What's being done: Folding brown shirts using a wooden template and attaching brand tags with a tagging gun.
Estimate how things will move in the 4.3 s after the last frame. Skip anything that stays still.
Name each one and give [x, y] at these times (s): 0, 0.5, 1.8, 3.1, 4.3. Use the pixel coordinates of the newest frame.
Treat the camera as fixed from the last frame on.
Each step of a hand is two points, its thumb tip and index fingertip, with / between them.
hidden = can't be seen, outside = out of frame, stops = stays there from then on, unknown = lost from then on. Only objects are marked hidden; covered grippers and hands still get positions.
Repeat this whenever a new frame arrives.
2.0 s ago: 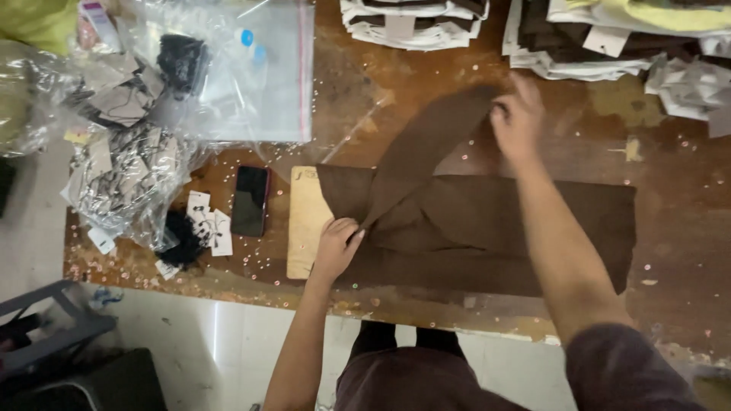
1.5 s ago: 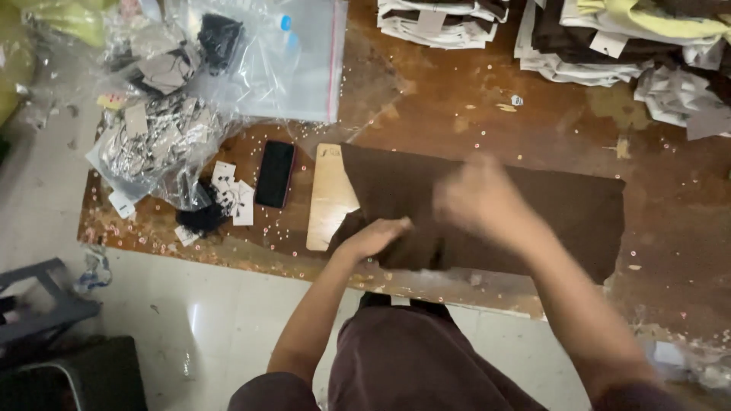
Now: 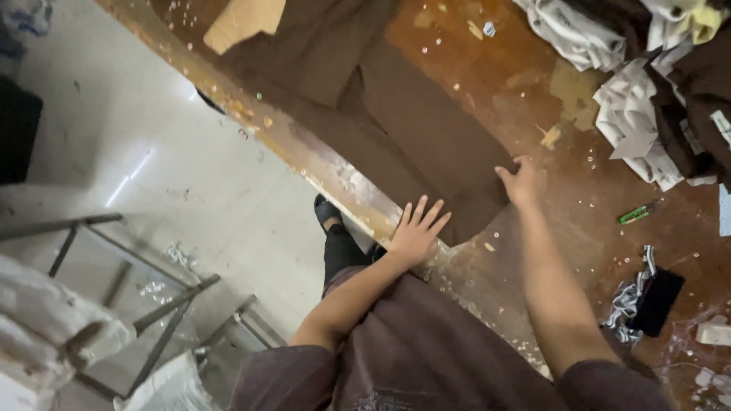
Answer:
brown long-sleeved shirt: [371, 114] [355, 106] [305, 43] [312, 60] [273, 21]
square wooden folding template: [246, 19] [246, 19] [246, 19] [401, 128] [489, 134]
left hand: [434, 242]/[450, 214] [383, 185]/[386, 192] [211, 40]/[209, 52] [291, 128]/[277, 129] outside
right hand: [500, 169]/[517, 161] [458, 134]/[461, 121] outside [414, 147]/[419, 146] outside

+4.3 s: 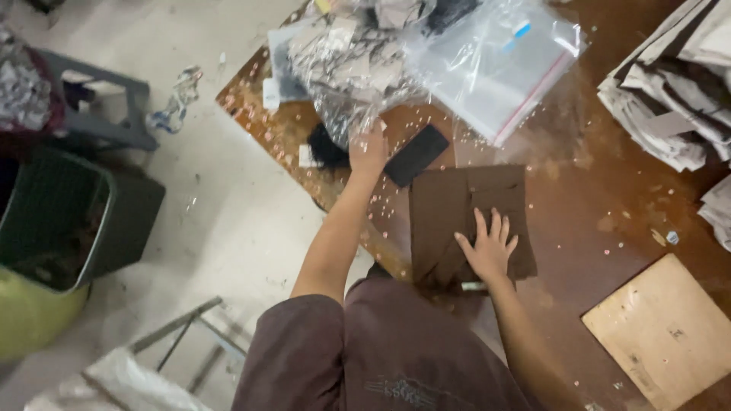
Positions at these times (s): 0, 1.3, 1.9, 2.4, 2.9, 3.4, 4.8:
brown long-sleeved shirt: [468, 226] [471, 228] [471, 228] [471, 228] [470, 225] [474, 245] [482, 259]
white brand hang tag: hidden hidden [443, 252] [439, 309] [472, 328] [499, 343] hidden
left hand: [384, 139]/[377, 119] [402, 122]/[406, 111] [463, 242]/[480, 215] [460, 311]/[473, 280] [479, 311]/[479, 297] [501, 328]/[494, 326] [504, 328]/[508, 314]
right hand: [458, 234]/[477, 210] [461, 231]/[478, 210] [492, 233]/[494, 211] [527, 291]/[522, 299] [526, 331]/[521, 326] [508, 321]/[503, 322] [506, 352]/[508, 346]

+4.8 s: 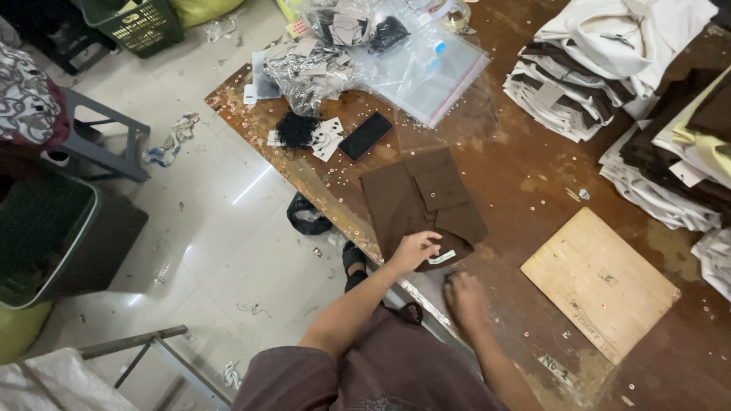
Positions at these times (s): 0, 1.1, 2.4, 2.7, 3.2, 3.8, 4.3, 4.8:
brown long-sleeved shirt: [421, 208] [421, 210] [422, 206] [423, 202] [426, 172] [425, 218] [460, 183] outside
white brand hang tag: hidden [441, 287] [424, 291] [433, 256] [436, 190] [440, 235] [473, 181] [655, 3]
left hand: [437, 249]/[440, 238] [443, 263]/[453, 252] [428, 268]/[432, 249] [413, 262]/[416, 252] [405, 229]/[411, 219] [402, 253]/[400, 236] [447, 183]/[434, 168] outside
right hand: [447, 284]/[449, 280] [447, 266]/[447, 264] [429, 290]/[439, 286] [443, 263]/[440, 261] [451, 243]/[457, 216] [461, 217]/[479, 213] [489, 162]/[502, 174] [700, 4]/[716, 17]

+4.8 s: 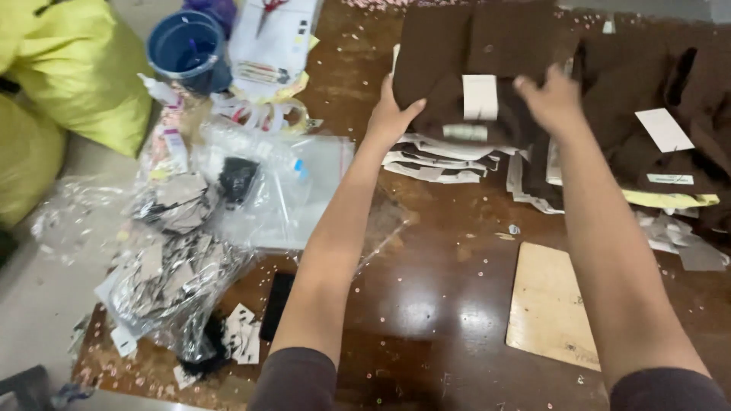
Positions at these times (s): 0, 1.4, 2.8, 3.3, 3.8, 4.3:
brown long-sleeved shirt: [477, 69] hidden [462, 132] stops
left hand: [422, 100]/[392, 73] outside [426, 388]/[432, 362] [462, 334]/[469, 314] [463, 339]/[472, 318] [476, 366]/[486, 340]
right hand: [520, 78]/[538, 75] outside [452, 387]/[468, 363] [464, 333]/[472, 314] [467, 333]/[477, 316] [474, 382]/[479, 361]

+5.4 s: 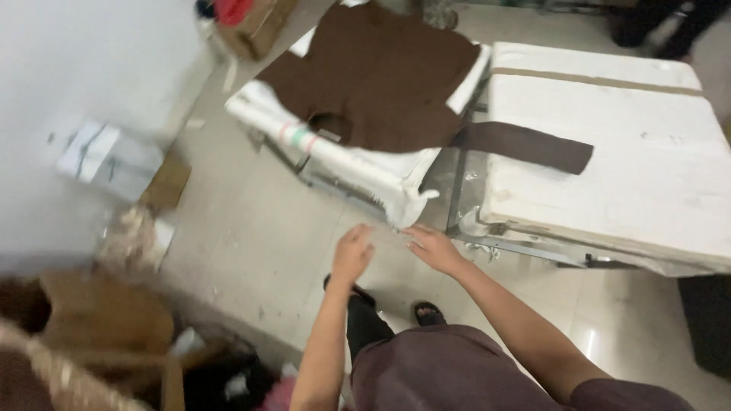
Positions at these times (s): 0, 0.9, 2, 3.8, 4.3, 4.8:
brown long-sleeved shirt: [371, 80] [358, 48] [347, 356] outside outside outside
left hand: [372, 244]/[373, 228] [286, 95]/[297, 101] [349, 328]/[341, 324] outside outside outside
right hand: [408, 243]/[402, 231] [387, 143]/[386, 142] outside unknown

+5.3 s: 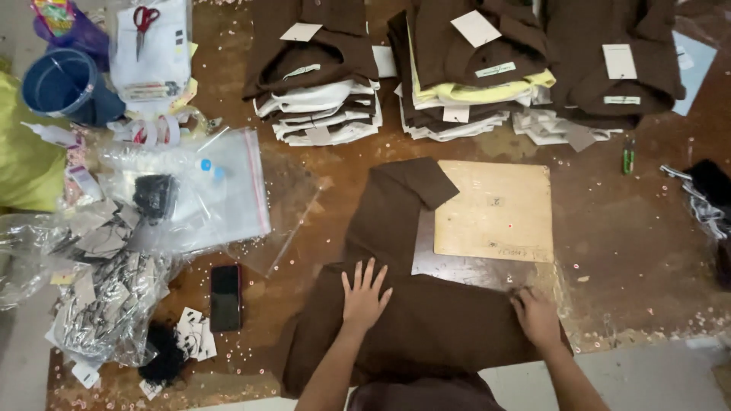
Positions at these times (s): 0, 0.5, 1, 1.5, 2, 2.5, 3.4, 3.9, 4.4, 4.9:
square wooden folding template: [493, 210] [493, 210] [493, 210] [524, 189] [654, 235] [486, 268] [320, 303] [326, 294] stops
brown long-sleeved shirt: [417, 320] [420, 274] [424, 266] [418, 275] [418, 275] [418, 275] [418, 275] [418, 275] [418, 275] [427, 276]
left hand: [390, 290]/[385, 266] [354, 238]/[344, 218] [357, 251]/[344, 239] [458, 246]/[452, 228] [436, 259]/[436, 241] [321, 360]/[319, 341] [259, 358]/[254, 345] [262, 351]/[258, 340] [256, 356]/[244, 344] [340, 403]/[332, 390]
right hand: [514, 299]/[513, 293] [454, 224]/[460, 203] [509, 258]/[524, 246] [552, 214]/[551, 229] [730, 276]/outside [529, 320]/[535, 317] [351, 356]/[357, 326] [390, 379]/[396, 357] [507, 389]/[522, 380] [476, 381]/[449, 359]

